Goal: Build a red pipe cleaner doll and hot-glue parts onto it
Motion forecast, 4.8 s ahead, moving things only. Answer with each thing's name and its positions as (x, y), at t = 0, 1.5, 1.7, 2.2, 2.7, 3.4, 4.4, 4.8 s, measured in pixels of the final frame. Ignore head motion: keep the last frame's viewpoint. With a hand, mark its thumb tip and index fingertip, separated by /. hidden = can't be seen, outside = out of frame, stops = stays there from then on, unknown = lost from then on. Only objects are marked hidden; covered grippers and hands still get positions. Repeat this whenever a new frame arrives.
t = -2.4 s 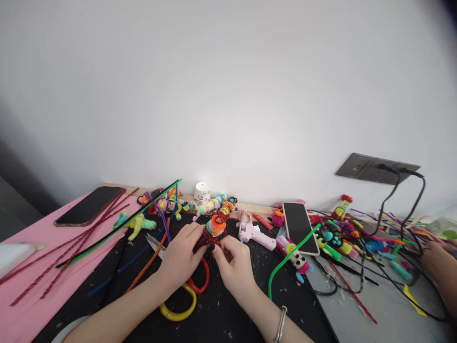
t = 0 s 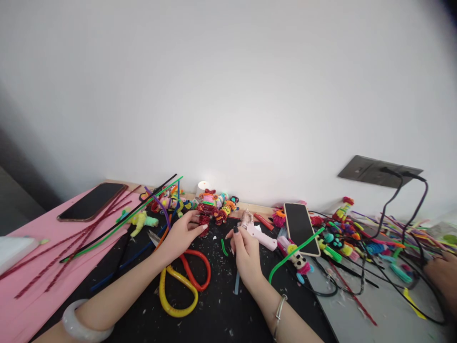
short green pipe cleaner piece: (224, 248) (224, 248) (224, 248) (224, 248) (221, 241) (213, 247) (215, 245) (219, 242)
left hand: (207, 223)/(203, 214) (206, 225)/(201, 223) (206, 226)/(200, 225) (203, 224)/(201, 222) (199, 225)/(200, 221) (208, 242)/(206, 254) (209, 239)/(205, 255) (209, 240)/(212, 249)
right hand: (236, 229)/(229, 242) (234, 229)/(227, 243) (234, 229)/(226, 244) (233, 232)/(228, 238) (227, 243)/(225, 246) (217, 248)/(213, 250) (225, 242)/(225, 253) (228, 237)/(229, 248)

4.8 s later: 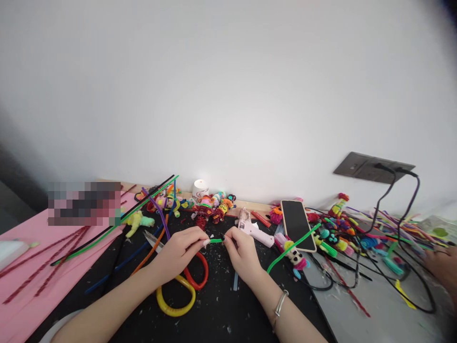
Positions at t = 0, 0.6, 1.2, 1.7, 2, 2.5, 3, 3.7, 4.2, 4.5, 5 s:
short green pipe cleaner piece: (216, 241) (218, 236) (218, 237) (222, 244) (222, 247) (222, 245) (218, 242) (218, 240) (218, 239) (217, 240) (213, 229)
red lighter: (261, 218) (261, 218) (258, 212) (243, 238) (236, 253) (234, 256) (235, 252) (236, 252) (237, 252) (236, 252) (246, 241)
left hand: (205, 239)/(209, 248) (204, 238)/(211, 244) (204, 238)/(211, 245) (208, 244)/(215, 251) (210, 247)/(214, 258) (209, 246)/(214, 253) (206, 242)/(214, 248) (206, 242)/(212, 244) (206, 241)/(213, 243) (205, 240)/(213, 240) (201, 234)/(206, 239)
right hand: (225, 235)/(226, 247) (259, 216)/(256, 214) (265, 212)/(259, 212) (235, 238)/(232, 229) (226, 247)/(224, 254) (226, 247)/(219, 247) (231, 245)/(220, 242) (232, 246)/(222, 243) (232, 245)/(221, 243) (232, 248)/(220, 244) (240, 242)/(234, 228)

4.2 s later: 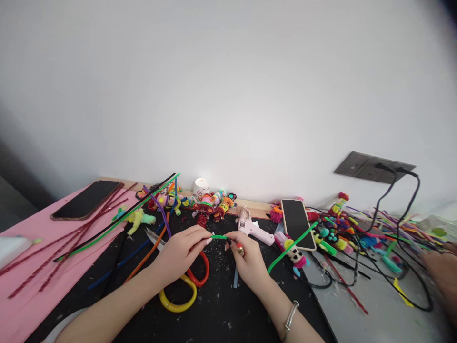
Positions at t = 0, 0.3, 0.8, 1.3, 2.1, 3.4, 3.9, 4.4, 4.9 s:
short green pipe cleaner piece: (219, 237) (218, 238) (214, 227) (218, 231) (225, 234) stops
red lighter: (239, 249) (238, 249) (247, 238) (240, 242) (235, 243) (230, 246) (230, 246) (234, 243) (241, 237)
left hand: (207, 239)/(214, 241) (206, 238)/(214, 238) (202, 232)/(207, 237) (211, 238)/(211, 248) (217, 242)/(217, 253) stops
right hand: (233, 243)/(222, 241) (233, 246)/(221, 241) (241, 240)/(235, 226) (240, 226)/(235, 250) (235, 234)/(233, 251) (231, 236)/(230, 257) (231, 235)/(230, 255) (234, 234)/(232, 252) (242, 224)/(238, 247)

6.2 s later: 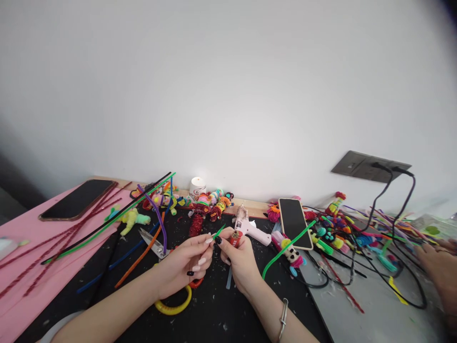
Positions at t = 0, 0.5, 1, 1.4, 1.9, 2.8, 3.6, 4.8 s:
red lighter: (235, 239) (237, 239) (236, 239) (236, 241) (233, 243) (233, 242) (231, 243) (226, 246)
left hand: (213, 242)/(212, 247) (217, 239)/(214, 250) (213, 238)/(213, 250) (212, 239)/(211, 250) (214, 245)/(214, 258) stops
right hand: (217, 239)/(220, 242) (219, 237)/(221, 242) (217, 237)/(217, 241) (239, 226)/(227, 239) (234, 227)/(230, 253) (232, 228)/(230, 250) (231, 234)/(230, 253) (227, 236)/(227, 258)

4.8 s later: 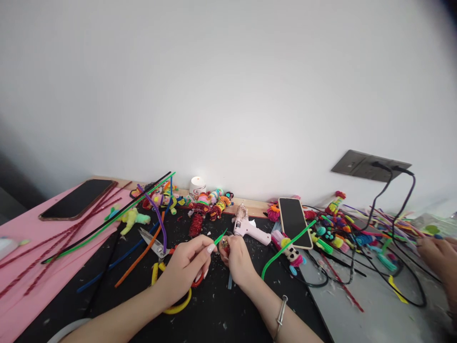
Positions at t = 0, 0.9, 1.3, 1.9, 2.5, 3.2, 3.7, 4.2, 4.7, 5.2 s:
short green pipe cleaner piece: (219, 238) (219, 239) (219, 240) (220, 241) (214, 231) (219, 238) stops
right hand: (227, 235)/(227, 257) (227, 234)/(227, 257) (228, 233)/(228, 255) (232, 230)/(230, 248) (232, 227)/(228, 250) (231, 226)/(229, 252) (228, 230)/(227, 253) (229, 230)/(228, 252) (226, 232)/(226, 254) (226, 233)/(226, 254)

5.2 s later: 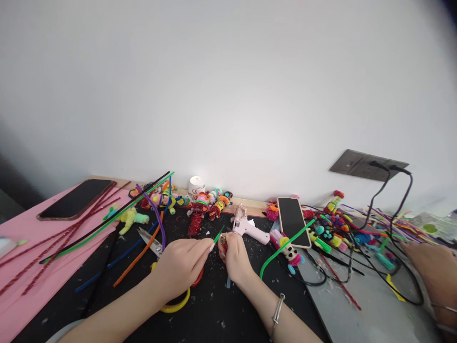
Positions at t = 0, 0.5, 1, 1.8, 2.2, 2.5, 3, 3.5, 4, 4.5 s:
short green pipe cleaner piece: (217, 237) (214, 233) (217, 233) (218, 234) (218, 234) (218, 235) (217, 233) (209, 226) stops
red lighter: (224, 243) (229, 241) (225, 241) (224, 241) (223, 241) (223, 241) (229, 240) (236, 237) (267, 216) (260, 212)
left hand: (209, 247)/(215, 245) (208, 241)/(211, 250) (213, 241)/(210, 247) (215, 242)/(210, 248) (215, 241)/(209, 248) (215, 241)/(209, 248) (213, 240)/(209, 245) (207, 230)/(208, 237) (205, 233)/(206, 239) (203, 232)/(204, 240)
right hand: (224, 232)/(225, 254) (230, 223)/(227, 250) (228, 228)/(225, 251) (226, 228)/(225, 251) (226, 231)/(226, 249) (226, 230)/(225, 249) (230, 222)/(227, 248) (238, 224)/(232, 244) (260, 218)/(261, 210) (267, 220)/(262, 209)

